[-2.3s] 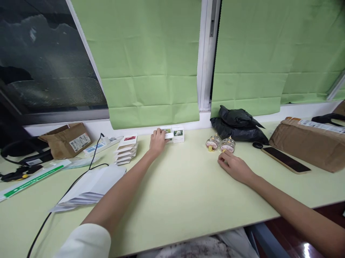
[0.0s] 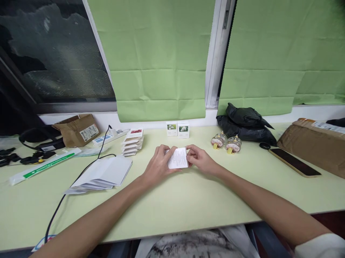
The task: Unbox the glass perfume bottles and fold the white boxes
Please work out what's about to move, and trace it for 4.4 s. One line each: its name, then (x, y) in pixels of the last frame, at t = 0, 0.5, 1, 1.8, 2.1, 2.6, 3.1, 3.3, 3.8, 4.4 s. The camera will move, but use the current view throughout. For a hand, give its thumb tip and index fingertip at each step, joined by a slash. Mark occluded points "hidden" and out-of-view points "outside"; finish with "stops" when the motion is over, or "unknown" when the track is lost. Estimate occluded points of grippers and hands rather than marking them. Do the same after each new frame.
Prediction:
white perfume box with flower picture: (178, 158) (176, 156) (173, 153) (175, 157) (175, 158) (172, 157) (168, 159) (165, 156) (168, 147) (168, 147)
plain white cardboard insert: hidden hidden hidden hidden (186, 157) (186, 154) (189, 156) (190, 155) (196, 151) (196, 151)
left hand: (182, 169)/(179, 149) (180, 168)/(175, 148) (177, 162)/(169, 146) (176, 164)/(175, 150) (177, 166)/(176, 150) (175, 167)/(174, 148) (170, 168)/(168, 153) (166, 164)/(164, 150) (164, 143)/(171, 142) (171, 152)/(173, 145)
right hand: (186, 157)/(184, 152) (193, 154)/(186, 141) (188, 156)/(187, 162) (185, 160)/(183, 151) (187, 156)/(187, 158) (191, 152)/(193, 152) (196, 154)/(197, 153) (198, 153)/(200, 153) (199, 144)/(199, 146) (184, 155)/(181, 157)

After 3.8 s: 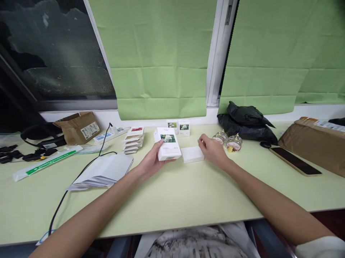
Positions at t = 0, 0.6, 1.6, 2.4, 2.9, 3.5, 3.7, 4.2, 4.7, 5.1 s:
white perfume box with flower picture: (169, 145) (169, 145) (169, 145) (172, 146) (172, 146) (168, 144) (169, 147) (170, 147) (171, 147) (172, 151)
left hand: (165, 141)/(172, 140) (172, 150)/(174, 143) (172, 151)/(173, 143) (173, 152)/(175, 144) (173, 151)/(175, 144) (169, 145)/(170, 141) (170, 145)/(172, 144) (168, 143)/(172, 142) (168, 144)/(170, 143) (171, 148)/(172, 145)
right hand: (200, 142)/(200, 144) (185, 153)/(182, 155) (185, 154)/(183, 155) (186, 159)/(182, 157) (188, 159)/(183, 157) (185, 159)/(181, 156) (186, 157)/(183, 158) (186, 158)/(178, 159) (182, 165)/(174, 164) (184, 154)/(184, 151)

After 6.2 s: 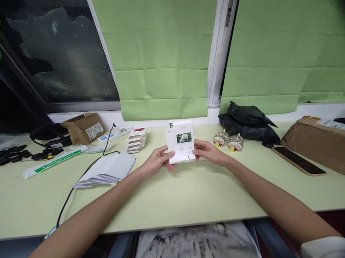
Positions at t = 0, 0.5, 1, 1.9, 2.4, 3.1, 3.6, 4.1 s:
white perfume box with flower picture: (181, 143) (182, 143) (182, 152) (138, 122) (139, 129) stops
plain white cardboard insert: (199, 148) (199, 148) (199, 148) (199, 148) (199, 148) (199, 148) (193, 152) (192, 164)
left hand: (176, 153)/(179, 150) (175, 152)/(180, 149) (173, 149)/(178, 148) (136, 121)/(131, 125) (136, 128)/(129, 133) (164, 128)/(162, 126) (188, 164)/(186, 147) (183, 170)/(186, 164)
right hand: (193, 152)/(190, 150) (194, 148)/(192, 151) (192, 149)/(193, 155) (197, 138)/(194, 140) (198, 138)/(195, 140) (203, 147)/(201, 148) (203, 147)/(199, 148) (188, 163)/(186, 151)

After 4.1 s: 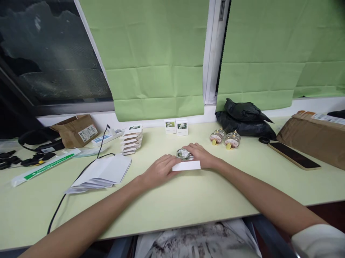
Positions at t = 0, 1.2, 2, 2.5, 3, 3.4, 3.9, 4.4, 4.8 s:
plain white cardboard insert: (187, 166) (172, 151) (172, 157) (124, 168) stops
round glass perfume bottle: (183, 153) (199, 147) (198, 148) (198, 148) (198, 148) (199, 148) (188, 152) (183, 156) (183, 158)
small shiny bottle cap: hidden hidden (208, 150) (208, 150) hidden hidden hidden (186, 148) (184, 148)
left hand: (180, 171)/(182, 164) (173, 156)/(170, 149) (171, 157)/(171, 151) (122, 164)/(119, 156) (127, 161)/(123, 152) (185, 164)/(186, 154) (189, 154)/(188, 144) (188, 160)/(185, 156) (188, 161)/(184, 160)
right hand: (185, 162)/(182, 150) (196, 153)/(199, 145) (182, 154)/(183, 157) (181, 154)/(181, 157) (197, 140)/(198, 142) (199, 154)/(204, 148) (194, 158)/(189, 147) (185, 153)/(184, 150) (186, 151)/(185, 152)

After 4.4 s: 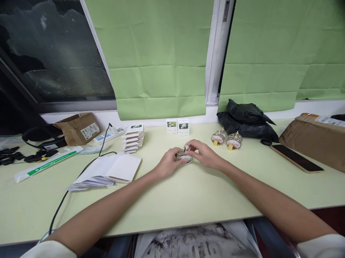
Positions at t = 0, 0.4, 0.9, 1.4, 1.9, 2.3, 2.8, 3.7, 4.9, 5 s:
round glass perfume bottle: (185, 156) (184, 158) (184, 157) (183, 155) (184, 160) (183, 161) (180, 154) (182, 151) (215, 142) (215, 142)
small shiny bottle cap: (187, 148) (186, 148) (196, 146) hidden hidden hidden (198, 154) stops
tiny bottle stopper: hidden hidden (184, 149) (184, 148) (188, 151) (188, 152) (206, 145) (206, 153) stops
left hand: (189, 160)/(186, 155) (190, 161)/(185, 160) (188, 160)/(185, 157) (187, 158)/(186, 153) (186, 157)/(188, 154) (187, 156)/(189, 159) (182, 152)/(184, 150) (185, 151)/(184, 146) (182, 153)/(182, 146) (182, 153)/(183, 146)
right hand: (187, 153)/(186, 150) (187, 151)/(186, 152) (197, 148)/(196, 147) (195, 153)/(190, 147) (192, 154)/(185, 153) (192, 154)/(190, 156) (208, 146)/(207, 148) (208, 155)/(207, 152) (216, 140)/(216, 138) (217, 139)/(217, 138)

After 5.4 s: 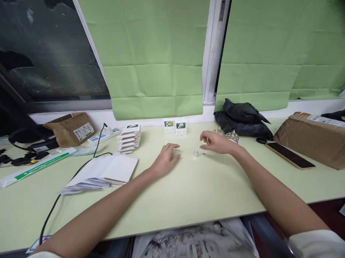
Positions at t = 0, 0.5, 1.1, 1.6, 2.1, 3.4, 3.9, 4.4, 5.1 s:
white perfume box with flower picture: (181, 128) (181, 128) (181, 128) (181, 128) (181, 128) (178, 146) (179, 155) (174, 152) (177, 156)
small shiny bottle cap: (196, 153) (205, 146) (204, 144) (204, 143) (204, 143) hidden hidden hidden hidden
tiny bottle stopper: (204, 153) (204, 153) (203, 153) (209, 148) hidden (212, 149) stops
left hand: (178, 155)/(181, 149) (179, 156)/(181, 150) (179, 157)/(182, 150) (179, 158)/(182, 151) (179, 156)/(181, 150) (176, 153)/(175, 148) (175, 163)/(178, 155) (175, 159)/(178, 153) (184, 173)/(181, 146)
right hand: (203, 147)/(202, 141) (205, 148)/(205, 148) (204, 155)/(206, 154) (215, 148)/(212, 151) unknown

